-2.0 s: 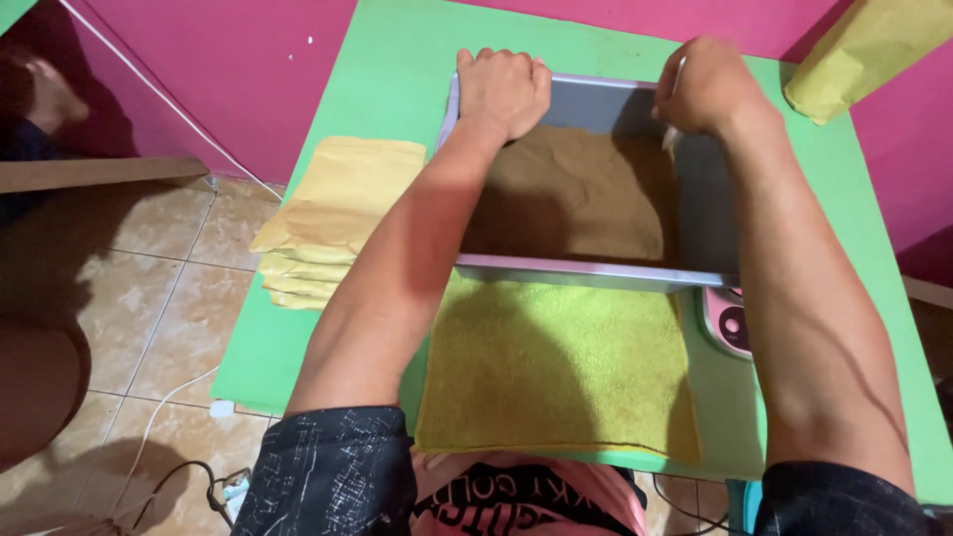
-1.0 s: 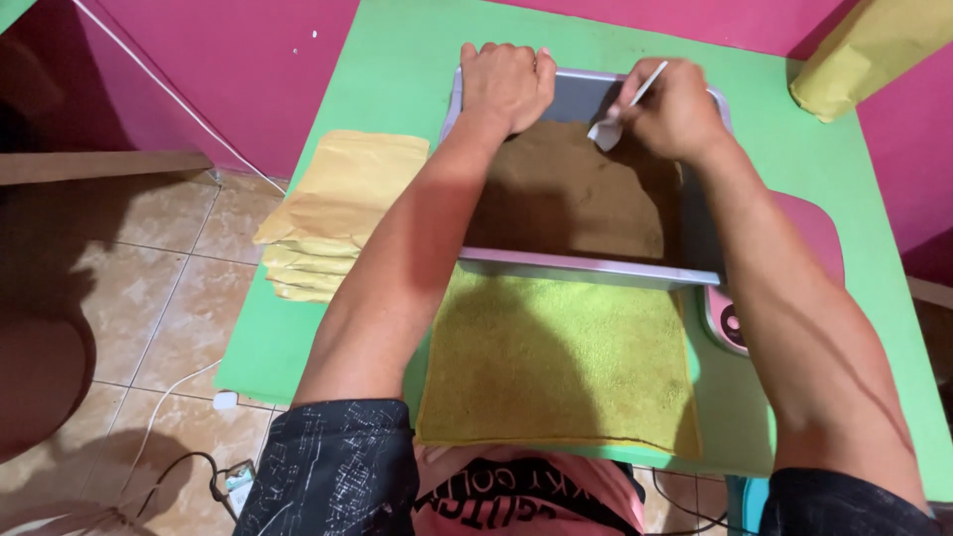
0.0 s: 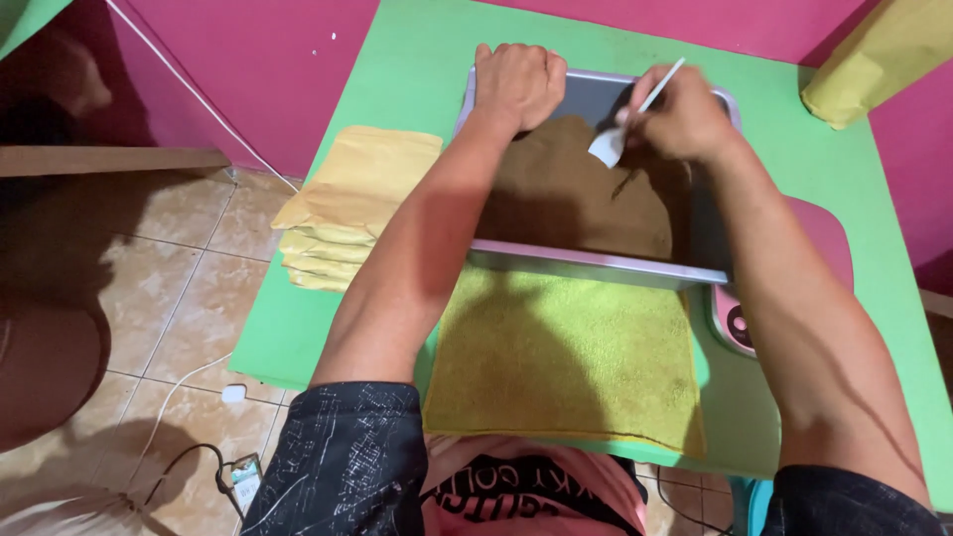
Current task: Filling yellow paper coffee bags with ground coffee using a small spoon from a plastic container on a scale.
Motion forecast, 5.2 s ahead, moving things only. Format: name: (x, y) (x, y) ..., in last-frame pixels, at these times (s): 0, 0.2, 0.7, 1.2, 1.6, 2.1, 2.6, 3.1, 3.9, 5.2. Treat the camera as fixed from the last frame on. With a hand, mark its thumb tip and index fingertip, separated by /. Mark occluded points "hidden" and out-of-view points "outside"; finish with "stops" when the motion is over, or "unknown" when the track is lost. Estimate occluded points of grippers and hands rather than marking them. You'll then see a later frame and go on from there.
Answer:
small white plastic spoon: (631, 119) (619, 125) (614, 125) (595, 150) (604, 121) (602, 127) (621, 120) (619, 122) (626, 115) (633, 126)
left hand: (551, 56)/(538, 88) (552, 57)/(536, 86) (556, 61)/(533, 88) (553, 63)/(531, 87) (554, 66)/(532, 86) (560, 70)/(538, 65) (576, 191)/(561, 164) (549, 161)/(553, 175) (562, 99)/(561, 108) (564, 115)/(561, 103)
right hand: (618, 114)/(635, 110) (598, 138)/(615, 134) (594, 140)/(603, 137) (577, 162)/(589, 153) (582, 116)/(600, 116) (585, 115)/(597, 118) (610, 95)/(618, 100) (604, 101)/(613, 105) (623, 104)/(638, 78) (624, 102)/(631, 93)

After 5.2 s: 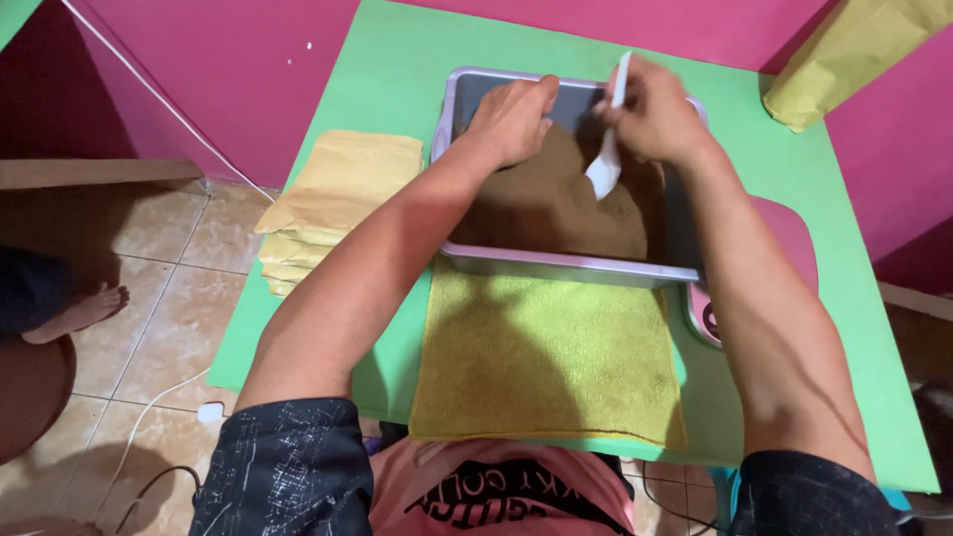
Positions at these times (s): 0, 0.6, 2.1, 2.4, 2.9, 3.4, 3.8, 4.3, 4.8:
small white plastic spoon: (612, 131) (612, 127) (614, 119) (612, 112) (614, 126) (616, 157) (621, 165) (698, 247) (676, 256)
left hand: (545, 121)/(542, 109) (522, 124)/(538, 126) (549, 112)/(542, 118) (543, 118)/(542, 112) (573, 118)/(577, 89) (622, 136)/(591, 146) (603, 124)/(639, 122) (661, 185)/(672, 128) (658, 211)/(681, 157)
right hand: (602, 108)/(609, 99) (604, 106)/(608, 100) (607, 95)/(618, 92) (607, 89)/(614, 87) (613, 89)/(617, 108) (630, 113)/(630, 120) (634, 127)/(639, 134) (696, 244)/(697, 257) (662, 261)/(666, 244)

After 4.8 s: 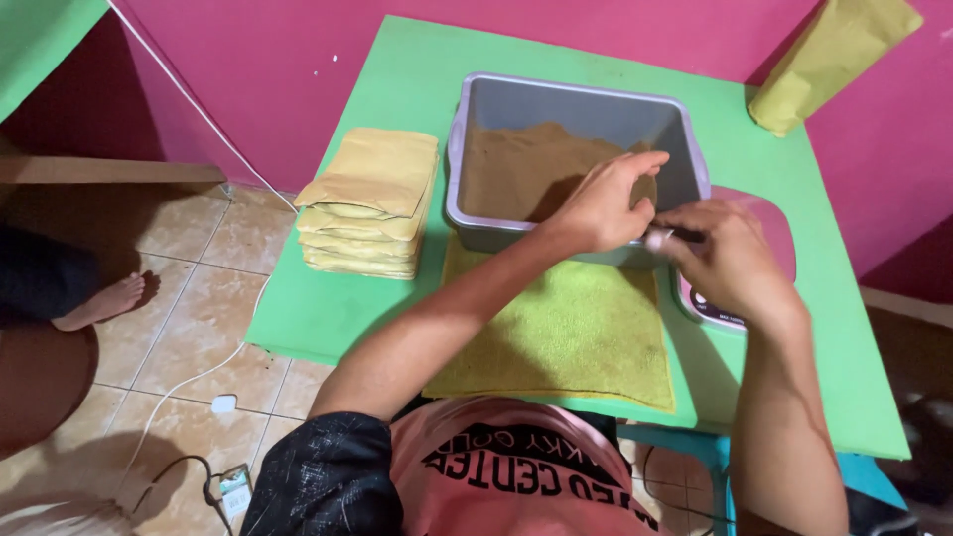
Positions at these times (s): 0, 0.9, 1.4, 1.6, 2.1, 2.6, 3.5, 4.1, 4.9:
small white plastic spoon: (658, 237) (649, 232) (642, 229) (642, 229) (642, 229) (642, 229) (628, 202) (641, 192) (593, 157)
left hand: (644, 201)/(664, 155) (716, 72)/(684, 37) (749, 63)/(714, 21) (679, 73)/(662, 56) (631, 212)/(624, 233) (625, 389)/(616, 395) (568, 94)/(552, 99) stops
right hand: (647, 242)/(651, 228) (691, 79)/(655, 52) (803, 38)/(714, 47) (776, 88)/(731, 67) (718, 95)/(712, 99) (682, 226)/(653, 241) (623, 230)/(623, 223) (678, 187)/(654, 187) (615, 148)/(606, 148)

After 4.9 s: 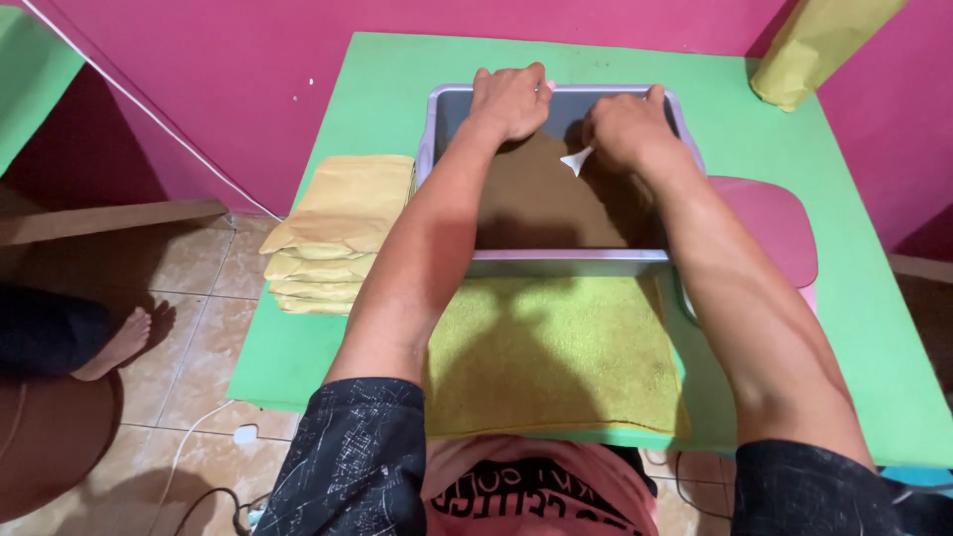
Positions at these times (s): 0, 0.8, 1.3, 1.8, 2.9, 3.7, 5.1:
small white plastic spoon: (584, 155) (584, 143) (580, 138) (574, 143) (579, 143) (595, 147) (550, 126)
left hand: (550, 82)/(537, 91) (546, 80)/(535, 81) (548, 79)/(535, 80) (547, 80)/(535, 82) (547, 79)/(532, 83) (544, 79)/(531, 80) (548, 78)/(500, 61)
right hand: (607, 142)/(598, 143) (610, 138)/(591, 144) (597, 134)/(586, 139) (584, 143)/(574, 149) (607, 136)/(590, 142) (617, 120)/(626, 124) (581, 119)/(570, 121)

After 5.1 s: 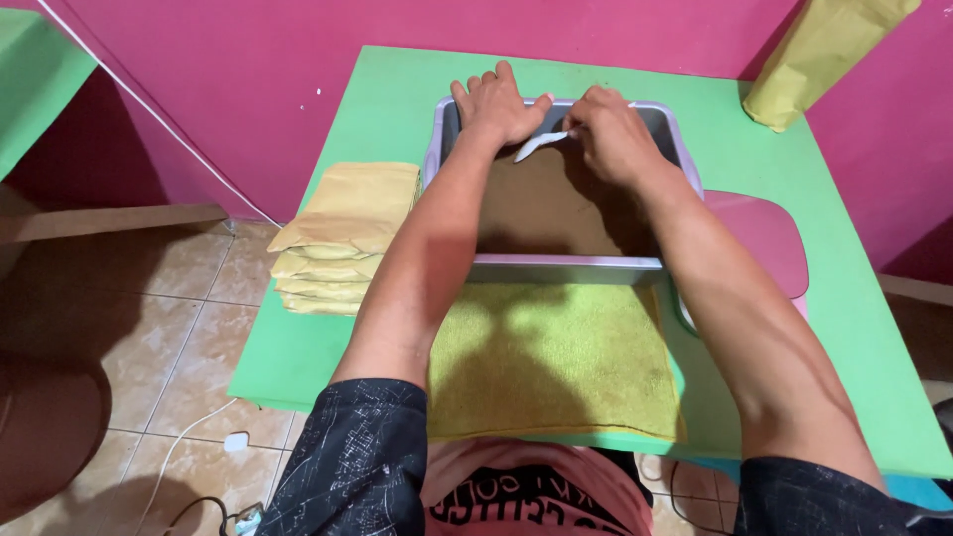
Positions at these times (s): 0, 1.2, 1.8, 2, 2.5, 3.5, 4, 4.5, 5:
small white plastic spoon: (554, 138) (601, 148) (575, 148) (610, 153) (617, 154) (606, 149) (606, 147) (609, 140) (601, 148)
right hand: (584, 133)/(573, 135) (624, 143)/(620, 136) (596, 137)/(588, 136) (631, 130)/(635, 119) (619, 156)/(640, 123) (610, 145)/(629, 119) (622, 140)/(633, 121) (619, 127)/(629, 124) (614, 128)/(625, 116)

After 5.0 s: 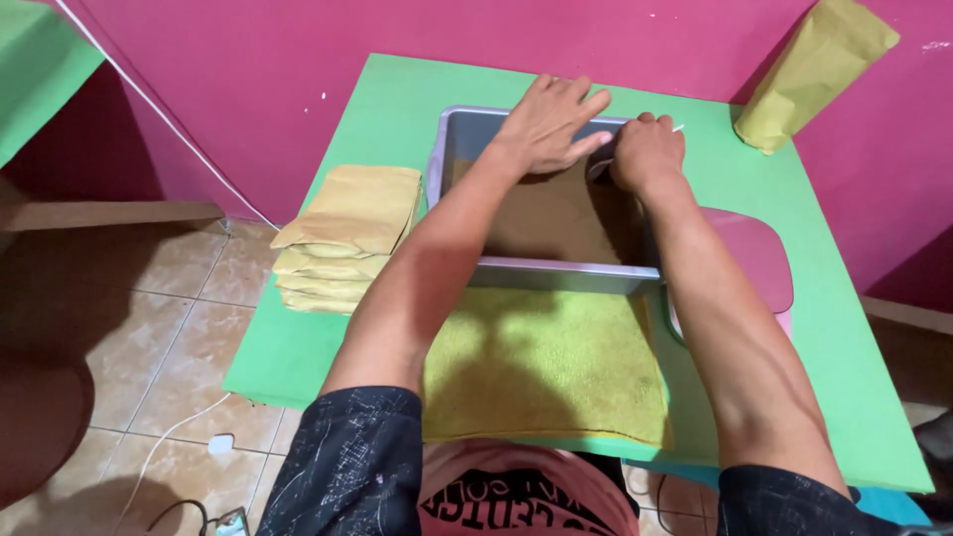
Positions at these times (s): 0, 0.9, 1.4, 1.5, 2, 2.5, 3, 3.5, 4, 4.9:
small white plastic spoon: (605, 165) (604, 164) (602, 170) (603, 170) (605, 171) (586, 150) (528, 144) (520, 156) (642, 119) (613, 167)
left hand: (609, 134)/(597, 102) (583, 102)/(560, 117) (565, 101)/(547, 117) (562, 101)/(546, 116) (535, 109)/(537, 121) (545, 110)/(540, 114) (531, 68)/(518, 80) (523, 70)/(511, 93) (532, 96)/(512, 115) (536, 101)/(514, 119)
right hand: (619, 147)/(630, 136) (622, 153)/(629, 140) (627, 152)/(626, 144) (627, 154)/(626, 146) (627, 163)/(627, 144) (610, 153)/(596, 150) (548, 140)/(547, 138) (546, 142)/(545, 144) (597, 139)/(598, 145) (632, 129)/(635, 131)

